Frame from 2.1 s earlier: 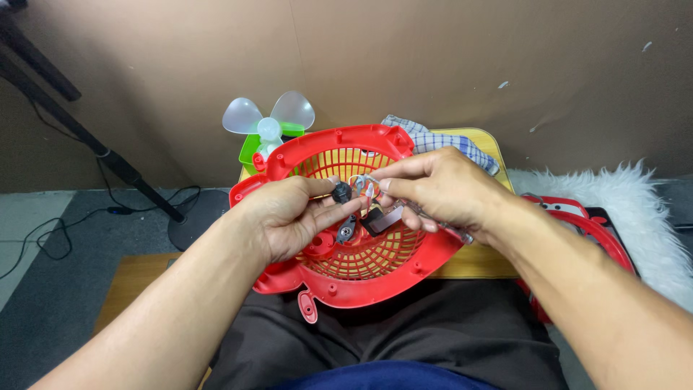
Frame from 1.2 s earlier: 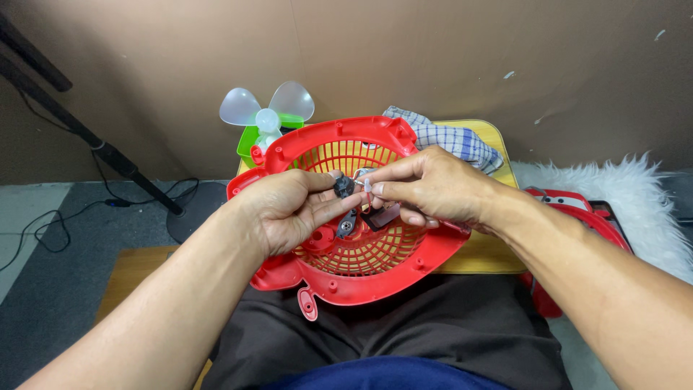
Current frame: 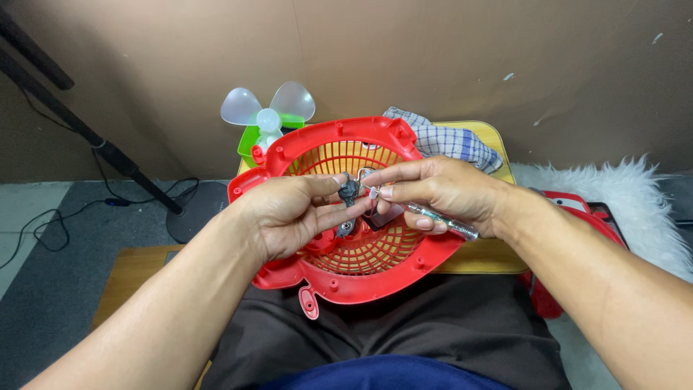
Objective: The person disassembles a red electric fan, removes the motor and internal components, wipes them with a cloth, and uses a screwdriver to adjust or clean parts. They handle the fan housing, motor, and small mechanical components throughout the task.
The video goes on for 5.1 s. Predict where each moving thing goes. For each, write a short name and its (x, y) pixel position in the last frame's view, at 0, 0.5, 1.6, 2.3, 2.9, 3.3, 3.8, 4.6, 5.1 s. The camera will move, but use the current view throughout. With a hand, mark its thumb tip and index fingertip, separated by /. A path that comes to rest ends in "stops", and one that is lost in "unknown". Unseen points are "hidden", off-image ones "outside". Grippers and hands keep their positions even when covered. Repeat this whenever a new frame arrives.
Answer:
clear tester screwdriver: (424, 212) (423, 211) (384, 184) (397, 192) (420, 212) (426, 203) (407, 172) (477, 212) (456, 251)
left hand: (341, 177)/(351, 184) (344, 173)/(354, 181) (332, 172)/(349, 178) (334, 173)/(350, 179) (336, 174)/(353, 181) (337, 175)/(352, 183) (329, 178)/(351, 182) (333, 181)/(338, 183) (333, 179)/(337, 179)
right hand: (388, 193)/(365, 183) (388, 193)/(365, 185) (379, 191)/(369, 177) (375, 193)/(365, 186) (376, 194)/(364, 196) (376, 192)/(366, 197) (386, 180)/(384, 179) (474, 187)/(474, 185) (458, 206)/(468, 198)

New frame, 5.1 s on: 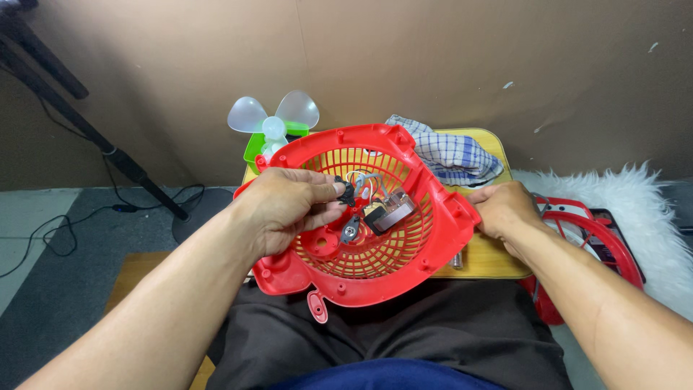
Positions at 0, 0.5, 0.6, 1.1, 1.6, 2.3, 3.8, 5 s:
black rotary switch with wires: (345, 194) (337, 194) (336, 194) (327, 189) (321, 170) (318, 182) hidden (326, 192)
dark bearing bracket: (351, 231) (351, 231) (351, 231) (351, 231) (346, 235) (333, 225) (362, 122) (364, 96)
blue and white checked cloth: (449, 153) (449, 153) (449, 153) (449, 153) (449, 153) (449, 153) (453, 130) (420, 116)
left hand: (336, 186)/(340, 186) (329, 186)/(337, 187) (332, 195)/(337, 187) (322, 184)/(328, 182) (320, 173)/(317, 166) (306, 181)/(305, 170) (347, 124)/(366, 121) (352, 99)/(352, 85)
right hand: (459, 214)/(469, 205) (392, 166)/(378, 147) (376, 176)/(359, 151) (401, 240)/(387, 198) (367, 226)/(368, 227) (357, 229)/(358, 230) (466, 111)/(477, 106) (442, 78)/(407, 80)

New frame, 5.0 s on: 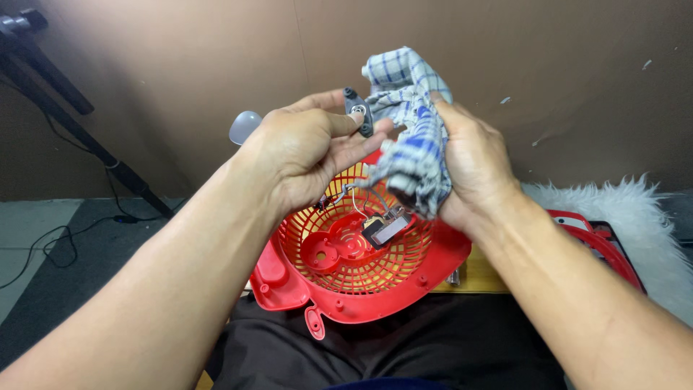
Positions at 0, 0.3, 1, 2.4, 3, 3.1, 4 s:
dark bearing bracket: (358, 112) (375, 118) hidden (369, 125) (362, 130) (362, 135) (357, 157)
blue and white checked cloth: (412, 130) (394, 154) (387, 159) (419, 168) (422, 178) (416, 177) (432, 163)
left hand: (348, 115)/(348, 102) (367, 109)/(362, 101) (377, 141)/(365, 145) (361, 126)/(361, 125) (353, 130)/(355, 131) (355, 132)/(356, 134) (352, 156)/(354, 153)
right hand: (433, 94)/(400, 96) (390, 94)/(374, 105) (386, 111)/(402, 127) (428, 95)/(417, 100) (408, 115)/(416, 104) (396, 126)/(404, 111) (471, 154)/(469, 156)

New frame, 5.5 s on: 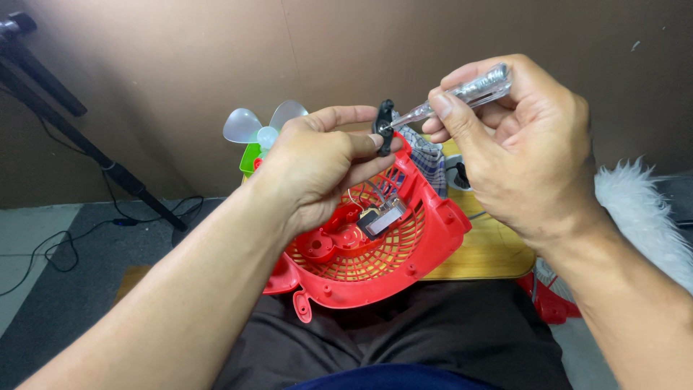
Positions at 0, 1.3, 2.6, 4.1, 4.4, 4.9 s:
clear tester screwdriver: (449, 100) (437, 136) (432, 109) (466, 129) (463, 125) (465, 131)
dark bearing bracket: (384, 128) (374, 131) (382, 158) (379, 166) (382, 170) (379, 165)
left hand: (372, 142)/(375, 117) (373, 140)/(380, 106) (380, 174)/(388, 131) (370, 176)/(381, 143) (373, 181)/(382, 147) (370, 176)/(381, 146)
right hand: (438, 101)/(446, 85) (468, 140)/(463, 136) (445, 81)/(438, 76) (427, 140)/(418, 139) stops

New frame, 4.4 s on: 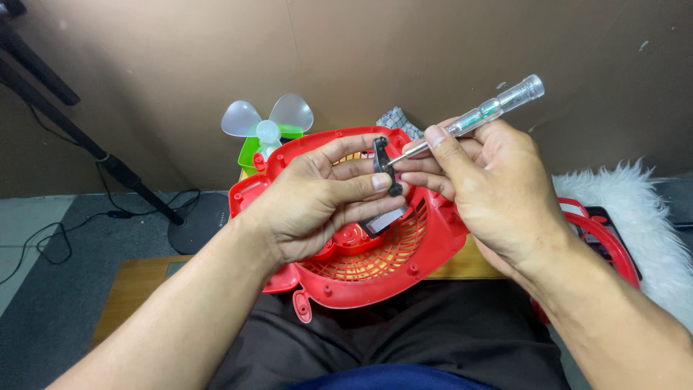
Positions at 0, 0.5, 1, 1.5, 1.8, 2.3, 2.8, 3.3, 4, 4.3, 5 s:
clear tester screwdriver: (469, 121) (471, 128) (471, 135) (449, 129) (451, 135) (440, 145) (433, 146) (435, 144) (442, 148) (454, 147) (446, 161)
dark bearing bracket: (386, 166) (382, 160) (385, 167) (387, 168) (381, 170) (378, 168) (376, 173) (376, 174) (374, 173) (371, 175) (375, 168)
left hand: (376, 177)/(385, 142) (373, 172)/(384, 141) (378, 175)/(386, 143) (386, 172)/(390, 162) (378, 176)/(389, 162) (373, 176)/(384, 169) (378, 184)/(378, 167) (374, 182)/(381, 172) (374, 181)/(382, 173) (373, 183)/(380, 171) (376, 179)/(378, 167)
right hand: (434, 130)/(422, 135) (432, 135)/(423, 134) (434, 145)/(425, 145) (414, 147)/(413, 147) (412, 149)/(411, 146) (402, 159)/(405, 153) (395, 160)/(401, 154) (397, 157)/(398, 151) (406, 161)/(405, 151) (426, 155)/(420, 151) (410, 170)/(410, 155)

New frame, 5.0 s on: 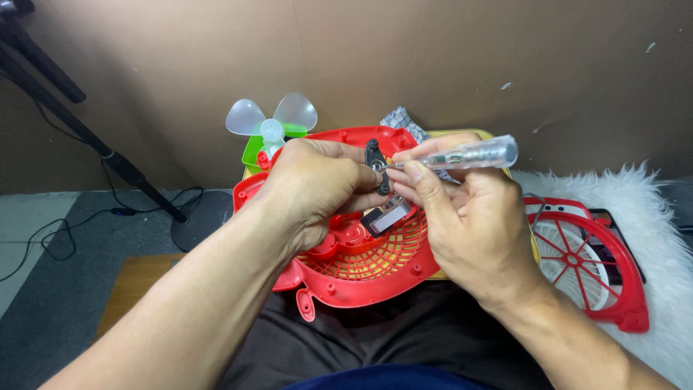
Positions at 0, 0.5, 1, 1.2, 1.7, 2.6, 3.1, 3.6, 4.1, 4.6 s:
clear tester screwdriver: (449, 159) (472, 160) (452, 144) (443, 133) (457, 155) (479, 160) (482, 149) (485, 146) (480, 153) (476, 148)
dark bearing bracket: (378, 166) (381, 157) (379, 172) (377, 179) (380, 172) (383, 166) (389, 161) (392, 162) (390, 161) (386, 167)
left hand: (379, 177)/(380, 164) (379, 164)/(385, 159) (375, 179)/(380, 167) (378, 186)/(387, 176) (375, 176)/(388, 173) (374, 171)/(379, 141) (385, 179)/(386, 130) (390, 179)/(392, 131) (390, 181)/(391, 133) (387, 181)/(387, 137)
right hand: (413, 168)/(413, 152) (459, 148)/(433, 161) (420, 164)/(409, 153) (417, 160)/(409, 157) (399, 176)/(403, 166) (424, 167)/(422, 157) (426, 163)/(424, 156) (426, 160)/(422, 155) (414, 160)/(412, 158) (413, 155)/(411, 153)

